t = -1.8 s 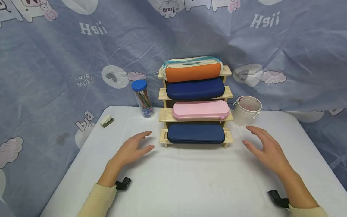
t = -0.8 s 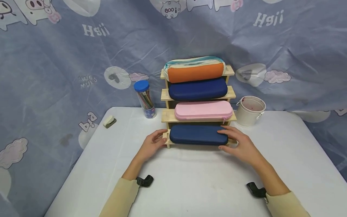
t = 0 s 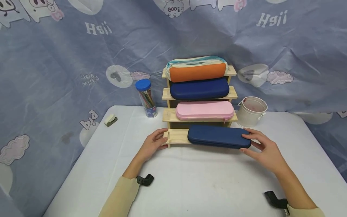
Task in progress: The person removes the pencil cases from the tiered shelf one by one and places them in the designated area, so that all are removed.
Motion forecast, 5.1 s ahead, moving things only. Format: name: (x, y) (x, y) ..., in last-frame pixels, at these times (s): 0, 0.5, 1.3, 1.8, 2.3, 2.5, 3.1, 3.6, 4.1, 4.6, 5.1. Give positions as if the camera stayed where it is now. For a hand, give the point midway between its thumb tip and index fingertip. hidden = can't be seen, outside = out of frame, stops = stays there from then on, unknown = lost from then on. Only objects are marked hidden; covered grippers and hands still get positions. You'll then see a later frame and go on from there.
long dark blue pencil case: (219, 136) (245, 138) (275, 140) (273, 140) (272, 141) (272, 141) (268, 142) stops
right hand: (246, 143) (274, 146) (307, 150) (301, 149) (300, 147) (302, 143) (269, 127) (246, 113) (234, 109) (228, 113) (229, 115)

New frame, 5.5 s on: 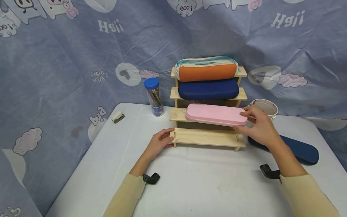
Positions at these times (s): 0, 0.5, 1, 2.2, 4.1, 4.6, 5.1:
pink pencil case: (216, 115) (226, 120) (235, 125) (258, 139) hidden (290, 164) (287, 165)
right hand: (242, 122) (255, 129) (263, 135) (289, 152) unknown

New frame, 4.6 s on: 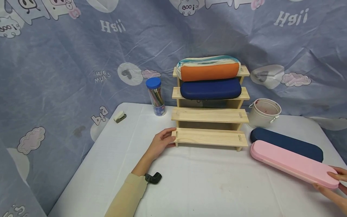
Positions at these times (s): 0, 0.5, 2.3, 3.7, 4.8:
pink pencil case: (293, 164) (291, 166) (287, 167) stops
right hand: (326, 173) (323, 175) (320, 174) (296, 149) (265, 132)

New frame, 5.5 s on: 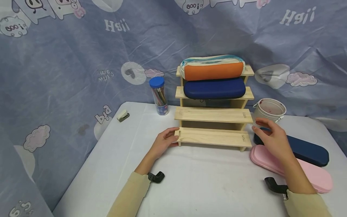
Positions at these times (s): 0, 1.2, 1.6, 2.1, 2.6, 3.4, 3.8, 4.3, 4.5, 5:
left hand: (182, 133) (182, 133) (182, 133) (182, 133) (183, 132) (181, 108) (184, 98) (192, 91) (194, 88) (201, 90)
right hand: (259, 123) (248, 112) stops

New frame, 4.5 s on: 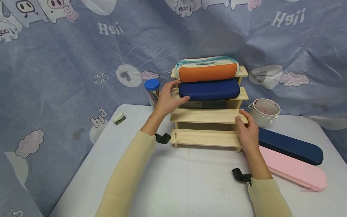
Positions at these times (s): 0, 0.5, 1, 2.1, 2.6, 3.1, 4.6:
rounded royal blue pencil case: (209, 90) (209, 91) (208, 91) (195, 96) (189, 98) (182, 103) (154, 120)
left hand: (189, 90) (196, 91) (196, 94) (181, 98) (175, 102) (167, 107) (140, 127)

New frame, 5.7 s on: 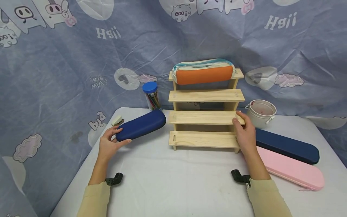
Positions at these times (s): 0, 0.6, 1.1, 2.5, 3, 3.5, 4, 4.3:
rounded royal blue pencil case: (141, 126) (141, 129) (140, 131) stops
left hand: (129, 134) (130, 136) (130, 138) (128, 136) (125, 128) (127, 121) (132, 115) (135, 111)

